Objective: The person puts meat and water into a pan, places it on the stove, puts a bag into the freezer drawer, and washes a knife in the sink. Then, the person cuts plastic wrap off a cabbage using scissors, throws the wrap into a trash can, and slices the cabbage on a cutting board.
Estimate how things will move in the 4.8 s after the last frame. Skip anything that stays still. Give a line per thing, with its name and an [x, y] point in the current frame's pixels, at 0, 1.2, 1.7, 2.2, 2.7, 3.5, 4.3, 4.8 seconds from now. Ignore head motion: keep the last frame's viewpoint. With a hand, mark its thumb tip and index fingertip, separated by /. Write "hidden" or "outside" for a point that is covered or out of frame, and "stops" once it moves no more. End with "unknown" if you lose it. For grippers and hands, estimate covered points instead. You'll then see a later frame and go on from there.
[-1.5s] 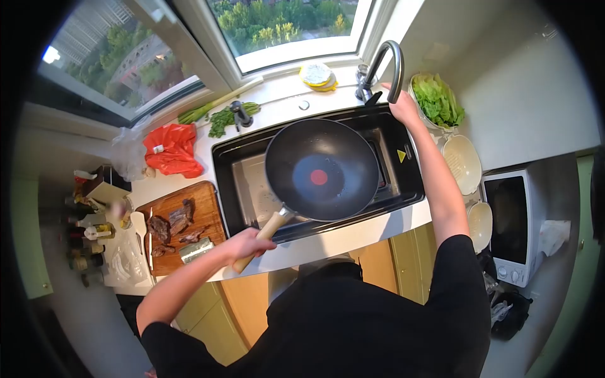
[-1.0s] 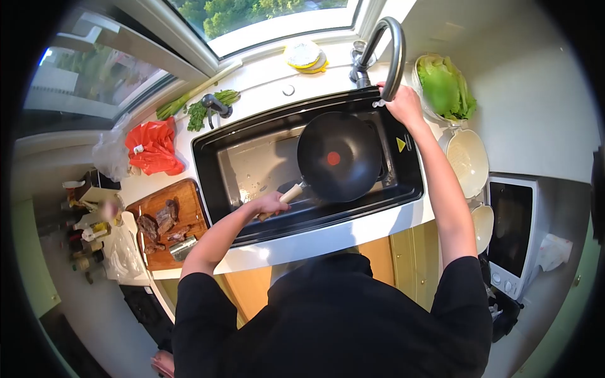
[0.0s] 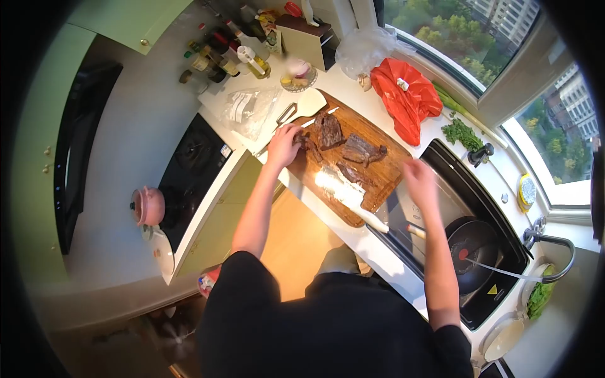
bunch of cured meat strips: [323, 134] [468, 253] stops
large chunk of cured meat: [362, 150] [362, 150] [362, 150] [362, 150] [362, 150] [358, 148] [295, 90] [249, 96]
clear zip bag: [248, 110] [248, 110] [248, 110] [248, 110] [248, 110] [249, 106] [239, 101] [243, 103]
left hand: [298, 142]/[301, 129] [465, 248]/[459, 246] [466, 245]/[467, 238] [472, 265]/[471, 263] [464, 230]/[466, 219] [263, 119]/[253, 111] [235, 105]/[234, 105] [235, 107]/[236, 105]
right hand: [405, 166]/[406, 163] [471, 258]/[469, 260] [470, 262]/[470, 262] [476, 259]/[472, 252] [474, 236]/[475, 229] [363, 159]/[359, 137] [280, 98]/[289, 100] [238, 99]/[244, 104]

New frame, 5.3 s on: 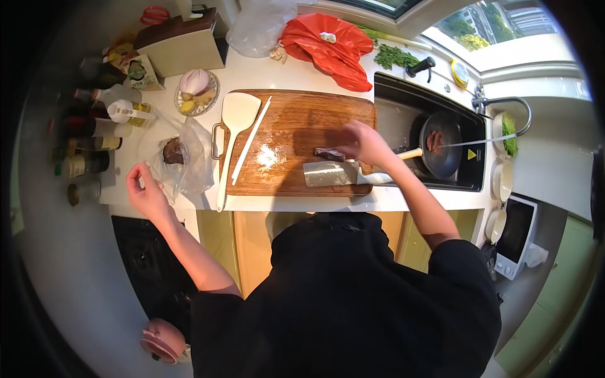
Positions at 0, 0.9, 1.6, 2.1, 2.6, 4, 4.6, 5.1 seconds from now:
small strip of cured meat: [330, 154] [182, 169] hidden hidden hidden hidden hidden hidden
clear zip bag: [179, 159] [182, 168] [187, 183] [160, 164] [398, 134] [510, 240] [506, 208] [495, 215]
left hand: [143, 165]/[143, 165] [152, 168]/[154, 167] [172, 194]/[160, 193] [91, 207]/[90, 194] [342, 80]/[338, 78] [517, 247]/[521, 246] [514, 213]/[517, 214] [504, 212]/[505, 209]
right hand: [340, 149]/[341, 138] [162, 162]/[181, 161] [199, 172]/[199, 169] [208, 130]/[212, 121] [507, 201]/[511, 199] [512, 253]/[512, 255] [512, 219]/[512, 219] [505, 217]/[506, 216]

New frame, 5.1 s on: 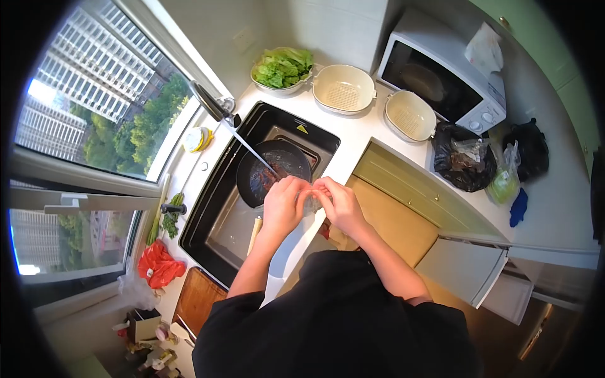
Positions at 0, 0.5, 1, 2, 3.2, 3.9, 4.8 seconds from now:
clear zip bag: [308, 210] [304, 200] [302, 193] [300, 196] [484, 119] [493, 151] hidden
black plastic bag: [463, 157] [463, 157] [463, 157] [463, 157] [464, 161] [477, 157] [483, 154]
left hand: [307, 191]/[305, 188] [296, 188]/[292, 184] [293, 187]/[289, 183] [271, 190]/[267, 188] [469, 110]/[468, 107] [482, 166]/[487, 160] [482, 138]/[474, 133]
right hand: [318, 191]/[317, 187] [315, 182]/[315, 179] [316, 173]/[316, 169] [311, 183]/[311, 181] [487, 173]/[496, 172] [524, 167]/[525, 164] [532, 171]/[534, 165]

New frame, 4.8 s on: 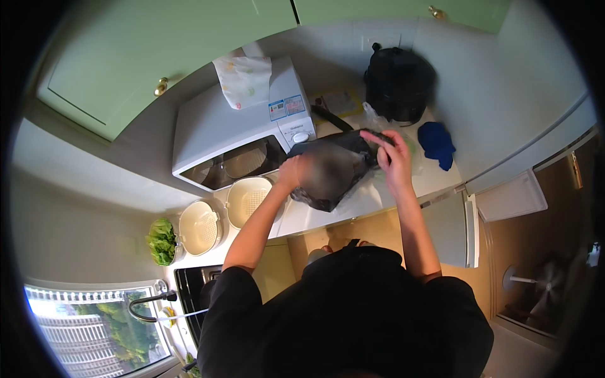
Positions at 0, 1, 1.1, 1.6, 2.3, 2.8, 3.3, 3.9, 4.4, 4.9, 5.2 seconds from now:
black plastic bag: [333, 169] [368, 200] [403, 222] [512, 314] [506, 232] [456, 202] [463, 196] [459, 197] [464, 195] stops
left hand: [313, 163]/[306, 161] [354, 203]/[332, 179] [376, 213]/[360, 197] [508, 301]/[502, 298] [490, 238]/[486, 227] [444, 209]/[448, 201] [454, 209]/[454, 199] [450, 213]/[449, 213] [453, 212]/[451, 211] [445, 217]/[448, 223] [444, 222]/[445, 224]
right hand: [384, 143]/[381, 134] [321, 253]/[327, 250] [365, 285]/[370, 281] [502, 317]/[499, 305] [510, 232]/[499, 233] [458, 224]/[455, 226] [453, 208]/[453, 205] [449, 209]/[447, 208] [453, 219]/[451, 221] stops

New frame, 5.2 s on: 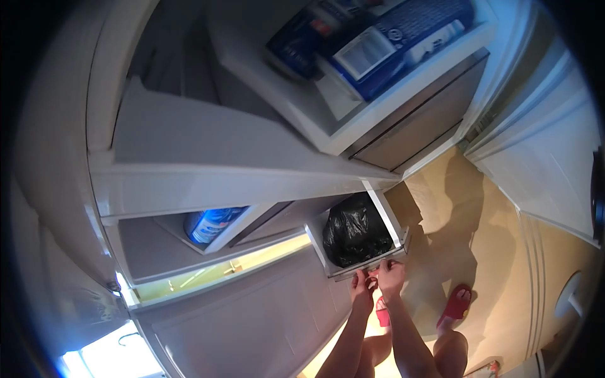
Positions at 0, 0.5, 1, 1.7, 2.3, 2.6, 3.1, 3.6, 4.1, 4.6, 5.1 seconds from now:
clear freezer drawer: [359, 235] [348, 218] [355, 208] hidden hidden hidden hidden hidden hidden hidden hidden
white freezer door: [241, 321] [241, 321] [241, 321] [248, 342] [209, 358] [219, 302] [221, 320] [171, 355] hidden hidden hidden
thin clear plastic bag: [110, 284] [110, 284] [110, 284] [110, 284] [110, 284] [110, 284] [110, 284] [110, 284] [110, 284] [119, 270] [112, 271]
left hand: [358, 270]/[366, 272] [334, 233]/[344, 232] [335, 226]/[343, 224] outside outside [236, 321]/[303, 321] [273, 316]/[304, 313] outside outside/[178, 377] [104, 290]/[103, 286] [103, 263]/[103, 254]
right hand: [385, 254]/[383, 266] [365, 218]/[363, 231] [392, 245]/[391, 243] unknown

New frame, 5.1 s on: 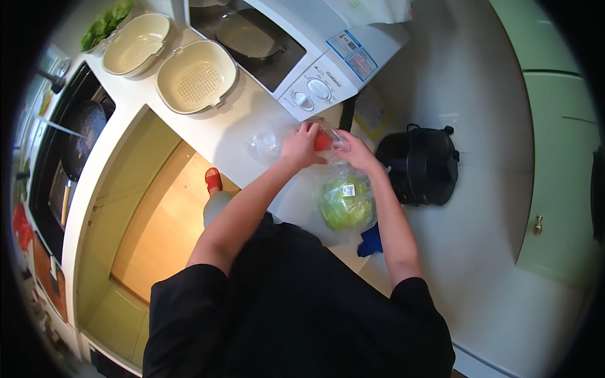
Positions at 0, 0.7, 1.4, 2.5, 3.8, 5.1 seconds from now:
red tomato: [321, 141] [316, 145] [344, 135] [318, 139] hidden hidden
green cucumber: [347, 113] [352, 101] [422, 107] [339, 153] [362, 97] hidden
yellow-edged food packet: [369, 113] [369, 113] [369, 113] [369, 113] [435, 109] outside
left hand: [320, 160]/[316, 128] [319, 155]/[321, 124] [347, 147]/[349, 122] [337, 147]/[317, 124] [357, 128]/[362, 97] outside
right hand: [335, 157]/[333, 134] [341, 112]/[353, 117] [407, 109]/[415, 109] [337, 150]/[342, 157] [438, 131]/[441, 131] outside

